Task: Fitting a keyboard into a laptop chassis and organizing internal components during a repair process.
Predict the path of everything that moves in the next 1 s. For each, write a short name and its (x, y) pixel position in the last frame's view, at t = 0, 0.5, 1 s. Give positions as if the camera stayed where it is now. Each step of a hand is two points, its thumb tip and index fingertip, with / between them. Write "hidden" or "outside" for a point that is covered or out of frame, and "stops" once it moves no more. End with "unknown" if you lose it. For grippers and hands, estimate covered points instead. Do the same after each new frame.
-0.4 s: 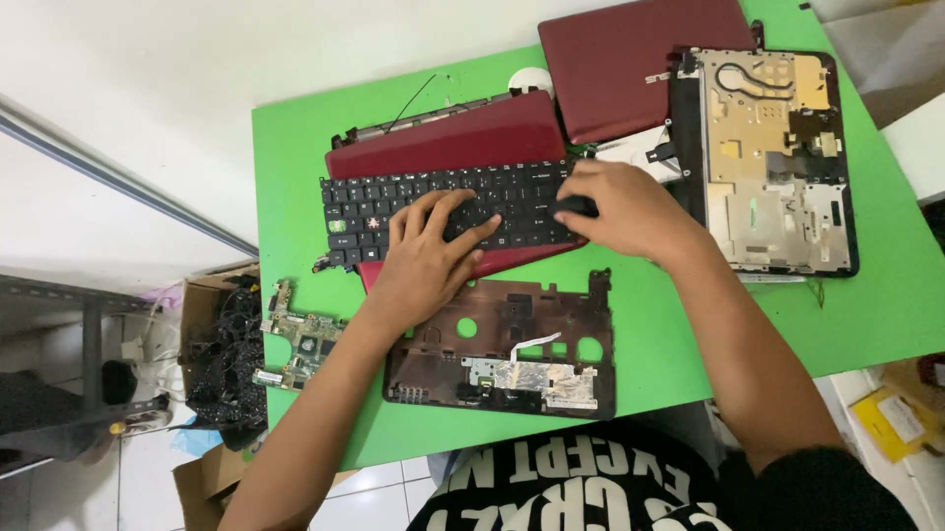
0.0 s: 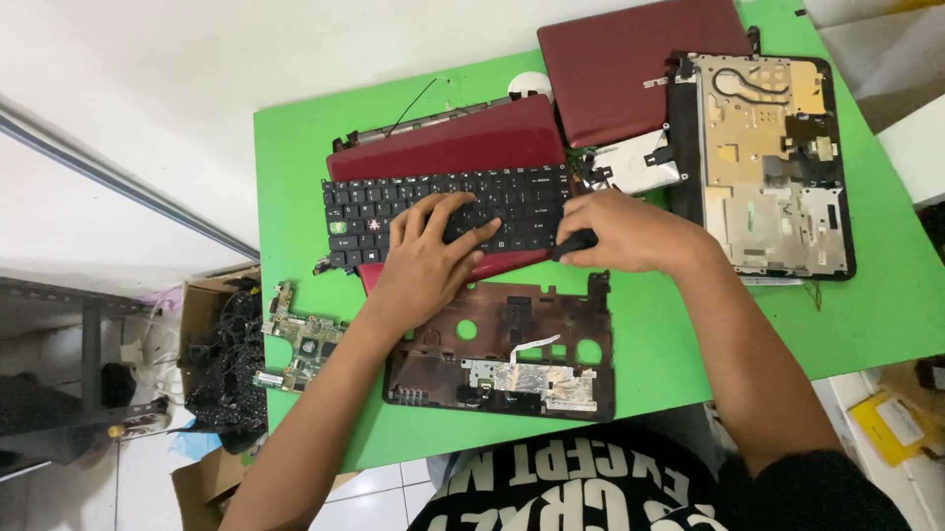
small black brush: (574, 243) (576, 214) (541, 230)
right hand: (573, 261)/(572, 251) (568, 231)/(566, 220) (536, 242)/(530, 231)

